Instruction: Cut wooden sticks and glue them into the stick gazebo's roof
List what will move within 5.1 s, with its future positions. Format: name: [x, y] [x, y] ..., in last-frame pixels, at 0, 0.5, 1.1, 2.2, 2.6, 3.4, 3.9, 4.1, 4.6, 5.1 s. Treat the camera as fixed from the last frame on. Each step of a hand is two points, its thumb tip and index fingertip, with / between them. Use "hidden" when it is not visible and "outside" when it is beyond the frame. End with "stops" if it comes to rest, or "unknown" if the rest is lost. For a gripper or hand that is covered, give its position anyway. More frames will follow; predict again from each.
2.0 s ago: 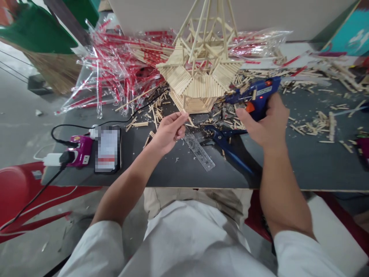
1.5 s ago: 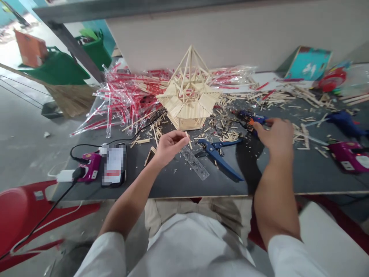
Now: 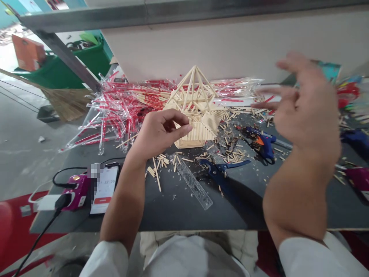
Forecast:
short wooden stick: [191, 124] [197, 123] [187, 105] [187, 104] [193, 104] [193, 106] [195, 109] stops
left hand: [191, 129]/[187, 126] [199, 127]/[195, 127] [176, 107]/[175, 107] [186, 110]/[180, 104] [195, 116]/[191, 108] [190, 113]/[190, 111] [193, 114]/[190, 111] [194, 115]/[193, 108] [193, 115]/[192, 110] [190, 114]/[192, 108]
right hand: [279, 89]/[273, 63] [196, 131]/[197, 116] [203, 108]/[195, 108] [195, 111]/[187, 106] [196, 111]/[188, 108] [197, 114]/[191, 106] [203, 112]/[196, 110] stops

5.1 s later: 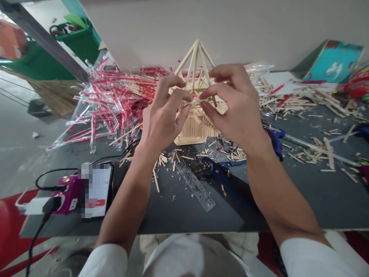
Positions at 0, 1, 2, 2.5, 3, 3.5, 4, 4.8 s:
left hand: [190, 106]/[193, 98] [190, 107]/[195, 96] [186, 106]/[190, 94] [187, 107]/[192, 95] [187, 106]/[191, 95] [189, 109]/[189, 77] [166, 126]/[164, 113] [157, 127]/[158, 124]
right hand: [204, 104]/[198, 101] [205, 103]/[202, 101] [206, 103]/[200, 100] [206, 102]/[199, 101] [206, 102]/[200, 98] [258, 80]/[254, 68] [202, 177]/[201, 177] [187, 160]/[187, 160]

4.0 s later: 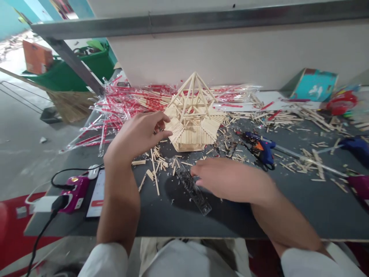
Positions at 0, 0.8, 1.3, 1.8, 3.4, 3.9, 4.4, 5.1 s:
blue-handled cutter: [217, 174] [217, 174] [217, 174] [217, 174] [248, 201] [244, 193] [244, 196] [237, 189]
left hand: [170, 133]/[168, 123] [162, 134]/[162, 132] [161, 134]/[160, 132] [154, 135]/[145, 141] [134, 125]/[131, 129] [143, 142]/[140, 136] [127, 140]/[130, 132] [174, 134]/[175, 145]
right hand: [199, 179]/[198, 179] [187, 165]/[187, 166] [210, 175]/[208, 174] unknown

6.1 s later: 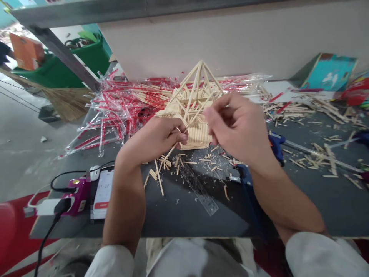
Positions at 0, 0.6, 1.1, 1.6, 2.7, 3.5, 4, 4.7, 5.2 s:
long wooden stick: [187, 129] [192, 124] [189, 128] [188, 129] [198, 135] [200, 126] [196, 134] [202, 193] [200, 174]
left hand: [183, 136]/[185, 142] [189, 139]/[184, 141] [183, 146]/[188, 152] [177, 154]/[175, 160] [181, 140]/[185, 144] [184, 132]/[187, 134] [182, 140]/[183, 148] [188, 190]/[190, 213] [178, 175]/[184, 186]
right hand: [201, 112]/[208, 118] [185, 124]/[197, 134] [179, 129]/[186, 137] [182, 124]/[190, 140] [210, 143]/[208, 146] [213, 134]/[205, 130] [206, 146]/[202, 146] [212, 195]/[212, 206] [220, 178]/[218, 187]

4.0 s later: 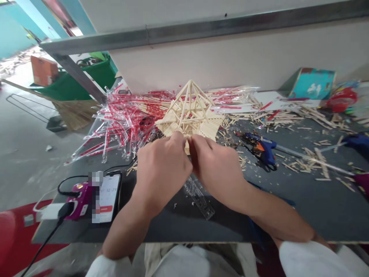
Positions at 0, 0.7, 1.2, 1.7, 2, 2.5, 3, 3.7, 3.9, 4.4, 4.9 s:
long wooden stick: [188, 138] [191, 187] [191, 173] [223, 140] [211, 136] [191, 127] [187, 130] [178, 127] [179, 127] stops
left hand: [175, 144]/[176, 151] [178, 185]/[180, 205] [172, 174]/[178, 185] unknown
right hand: [197, 149]/[193, 149] [198, 189]/[200, 200] [208, 176]/[207, 184] [230, 138]/[226, 141] [211, 140]/[212, 143] [198, 126]/[199, 121] [189, 129]/[196, 128] [170, 136]/[176, 139] [171, 137]/[176, 144] [173, 132]/[178, 142] [172, 133]/[179, 143]

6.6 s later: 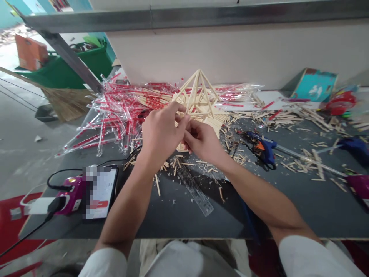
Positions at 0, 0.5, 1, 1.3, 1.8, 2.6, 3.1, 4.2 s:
long wooden stick: [187, 115] [204, 128] [219, 140] [215, 127] [211, 119] [212, 112] [212, 110] [212, 115]
left hand: [186, 117]/[185, 112] [196, 117]/[204, 105] [207, 136]/[212, 139] [213, 131]/[212, 133] [206, 118]/[203, 115] [204, 123]/[212, 108] [202, 122]/[214, 107] [200, 119]/[206, 113]
right hand: [176, 130]/[185, 139] [209, 144]/[213, 152] [231, 143]/[233, 150] [214, 140]/[217, 141] [216, 128]/[219, 135] [217, 127]/[223, 134] stops

